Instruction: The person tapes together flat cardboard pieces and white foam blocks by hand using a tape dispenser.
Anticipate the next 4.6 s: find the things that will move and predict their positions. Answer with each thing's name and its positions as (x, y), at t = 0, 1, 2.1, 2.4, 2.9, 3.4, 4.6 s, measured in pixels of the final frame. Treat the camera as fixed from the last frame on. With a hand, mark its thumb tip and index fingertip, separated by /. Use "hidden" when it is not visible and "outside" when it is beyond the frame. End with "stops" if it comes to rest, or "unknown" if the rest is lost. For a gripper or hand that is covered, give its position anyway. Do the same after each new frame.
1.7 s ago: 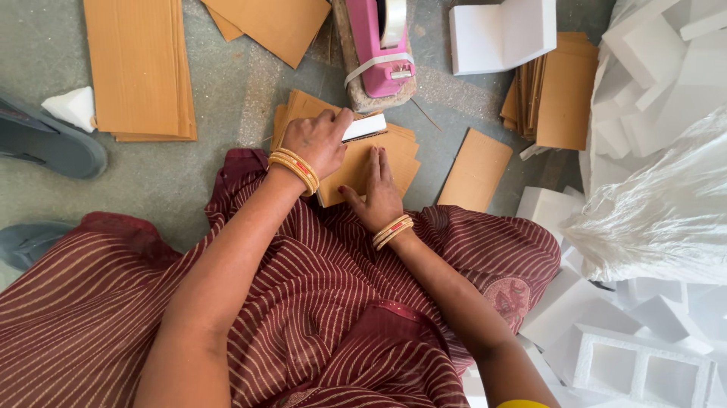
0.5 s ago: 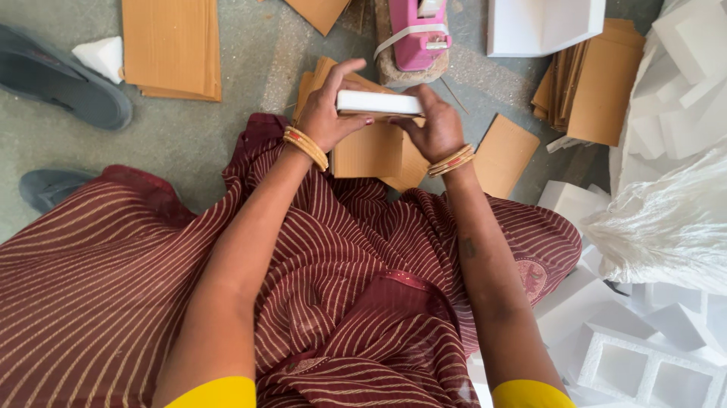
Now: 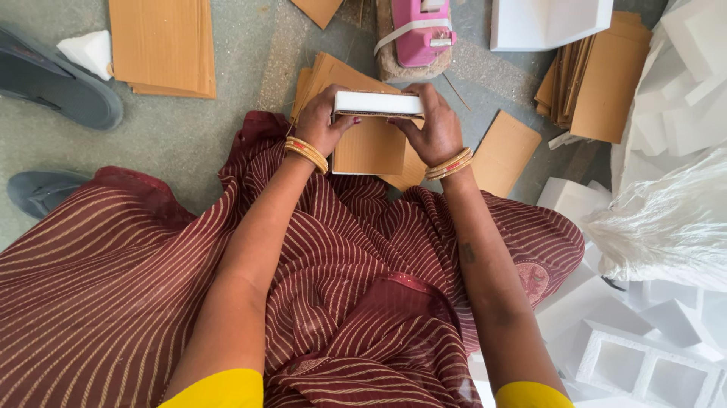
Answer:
white foam corner clad in cardboard: (375, 122) (404, 111) (394, 118) (387, 128) (391, 124) (386, 126) (386, 130)
left hand: (361, 119)/(349, 98) (396, 102)/(394, 78) (391, 106)/(387, 82) (385, 112)/(382, 93) (379, 113)/(375, 96) (381, 111)/(379, 93) (371, 107)/(381, 92)
right hand: (390, 120)/(409, 94) (433, 106)/(434, 76) (427, 84)/(420, 78) (411, 125)/(407, 107) (448, 29)/(436, 35) (400, 135)/(398, 139) (406, 69)/(431, 35)

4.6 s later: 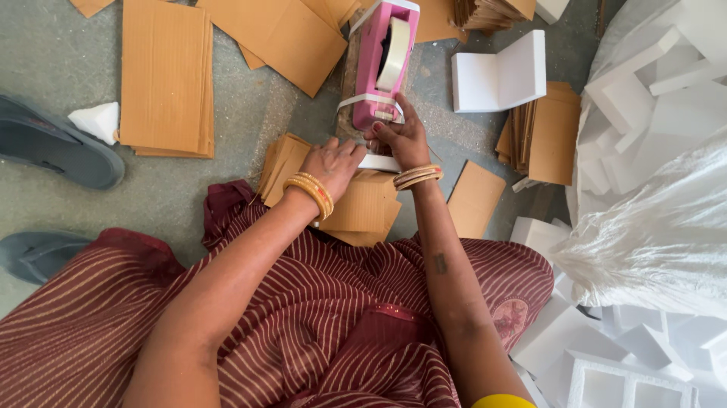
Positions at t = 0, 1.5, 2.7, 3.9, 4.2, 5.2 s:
white foam corner clad in cardboard: (363, 184) (359, 177) (356, 178) (343, 183) (348, 182) (356, 176)
left hand: (348, 164)/(357, 150) (338, 167)/(355, 148) (345, 184)/(339, 122) (323, 167)/(322, 144) (324, 169)/(319, 146) (347, 162)/(349, 141)
right hand: (378, 128)/(398, 98) (358, 178)/(386, 157) (388, 191)/(395, 166) (363, 189)/(373, 157) (372, 185)/(384, 155) (410, 101)/(399, 103)

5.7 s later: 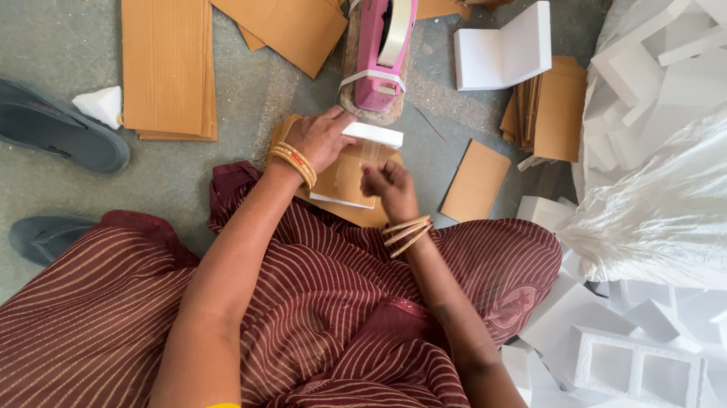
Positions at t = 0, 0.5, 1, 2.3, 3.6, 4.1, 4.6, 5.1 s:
white foam corner clad in cardboard: (357, 159) (360, 161) (360, 161) (358, 174) (371, 158) (379, 162) (383, 155) (384, 151)
left hand: (350, 139)/(355, 122) (354, 145)/(355, 127) (344, 135)/(352, 123) (338, 155)/(348, 140) (359, 153)/(360, 121) (359, 152)/(359, 120) (365, 145)/(360, 118) (366, 148)/(360, 117)
right hand: (370, 164)/(369, 166) (367, 154)/(376, 162) (404, 134)/(410, 104) (395, 168)/(390, 143) (377, 172)/(390, 153) (402, 78)/(395, 86) (375, 170)/(373, 169) (373, 159)/(371, 175)

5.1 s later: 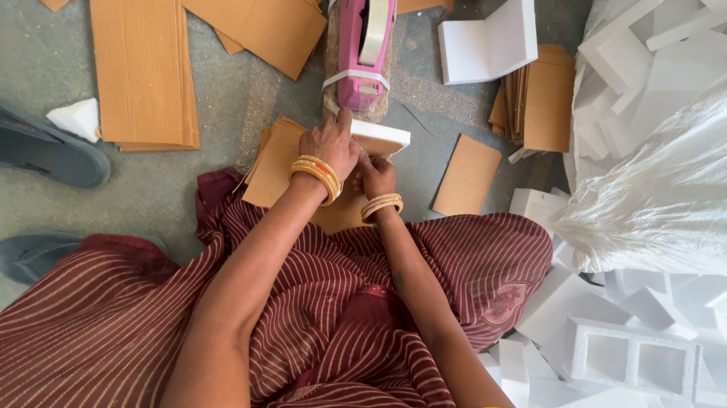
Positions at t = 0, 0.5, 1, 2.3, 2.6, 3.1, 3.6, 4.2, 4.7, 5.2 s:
white foam corner clad in cardboard: (370, 145) (368, 146) (366, 149) (345, 155) (341, 154) (332, 172) (387, 218) hidden hidden hidden
small brown cardboard sheet: (548, 107) (548, 107) (548, 107) (548, 107) (548, 107) (548, 107) (548, 107) (548, 107) (551, 99) (533, 86)
left hand: (351, 142)/(344, 111) (350, 145)/(343, 113) (349, 152)/(343, 122) (336, 144)/(322, 124) (334, 145)/(320, 128) (308, 160)/(296, 141) (317, 182)/(321, 163) (304, 160)/(281, 121) (306, 163)/(277, 126) (308, 147)/(281, 112)
right hand: (360, 153)/(359, 170) (390, 135)/(399, 128) (365, 109)/(382, 76) (349, 166)/(412, 108) (344, 153)/(402, 103) (374, 184)/(390, 132) (418, 205)/(423, 180) outside (533, 141)/(547, 116) (545, 127)/(557, 101)

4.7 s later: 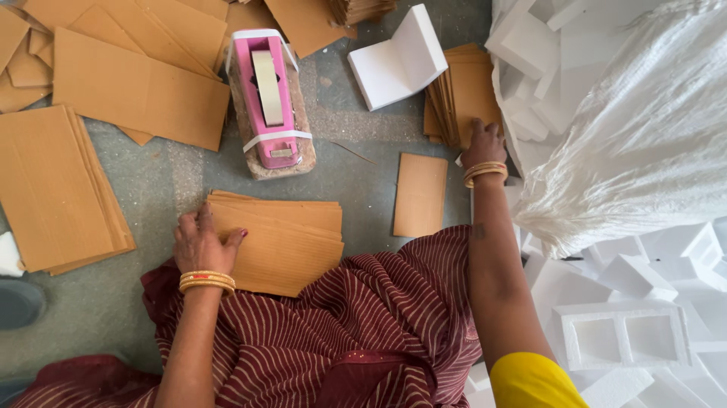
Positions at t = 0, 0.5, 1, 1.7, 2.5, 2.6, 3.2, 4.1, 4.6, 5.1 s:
white L-shaped foam piece: (398, 62) (398, 62) (398, 62) (375, 133) (304, 227) (299, 222) (277, 224) (258, 215) (262, 225) (261, 227)
small brown cardboard sheet: (476, 102) (445, 106) (403, 162) stops
long brown cardboard sheet: (276, 244) (276, 244) (276, 244) (276, 244) (231, 245) (226, 240) (228, 200) (270, 185) (259, 215) (257, 215)
left hand: (244, 231)/(203, 204) (242, 215)/(201, 189) (235, 224)/(202, 200) (224, 210)/(196, 207) (213, 240)/(197, 235) (209, 217)/(194, 222) (255, 212)/(224, 189) (228, 244)/(199, 228) (250, 258)/(225, 247) (255, 274)/(237, 226)
right hand: (469, 147)/(476, 120) (465, 147)/(467, 122) (394, 116)/(404, 88) (415, 167)/(415, 156) (331, 263)/(341, 231) (328, 262)/(335, 232) (291, 272)/(296, 263) (332, 190)/(343, 182) (298, 257)/(302, 207) (300, 250)/(297, 202)

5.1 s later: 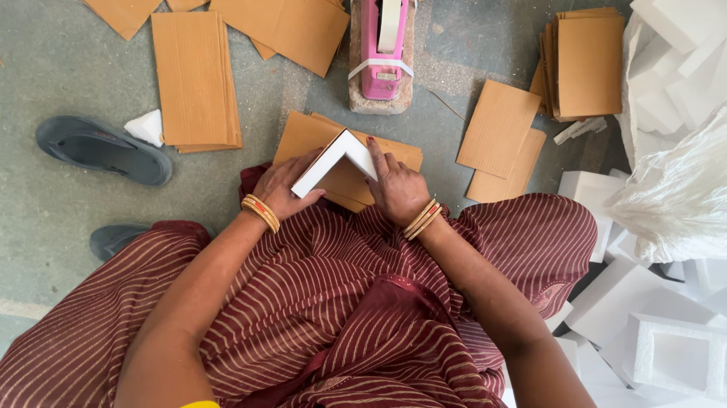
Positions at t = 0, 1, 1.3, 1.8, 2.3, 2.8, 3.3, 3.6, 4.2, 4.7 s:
white L-shaped foam piece: (338, 156) (348, 158) (349, 165) (350, 153) (351, 149) (348, 151) (339, 137) (347, 135) (355, 136) (359, 136)
small brown cardboard sheet: (499, 128) (499, 128) (499, 128) (499, 128) (485, 124) (395, 160) (338, 181) (337, 176) (349, 166) (358, 165)
long brown cardboard sheet: (338, 136) (349, 117) (350, 116) (352, 115) (356, 111) hidden hidden hidden hidden hidden
left hand: (325, 194)/(319, 147) (341, 145)/(331, 130) (341, 148)/(331, 129) (340, 145)/(326, 124) (342, 140)/(328, 118) (347, 139)/(338, 117) (350, 135)/(341, 127) (348, 156)/(335, 124) (340, 148)/(335, 127) (338, 140)/(334, 131)
right hand: (369, 183)/(376, 135) (365, 162)/(391, 113) (350, 145)/(348, 116) (427, 126)/(437, 93) (491, 130)/(517, 82) (438, 157)/(433, 141) (349, 152)/(348, 145) (351, 150)/(346, 138) (343, 214)/(346, 162) (346, 207)/(346, 163)

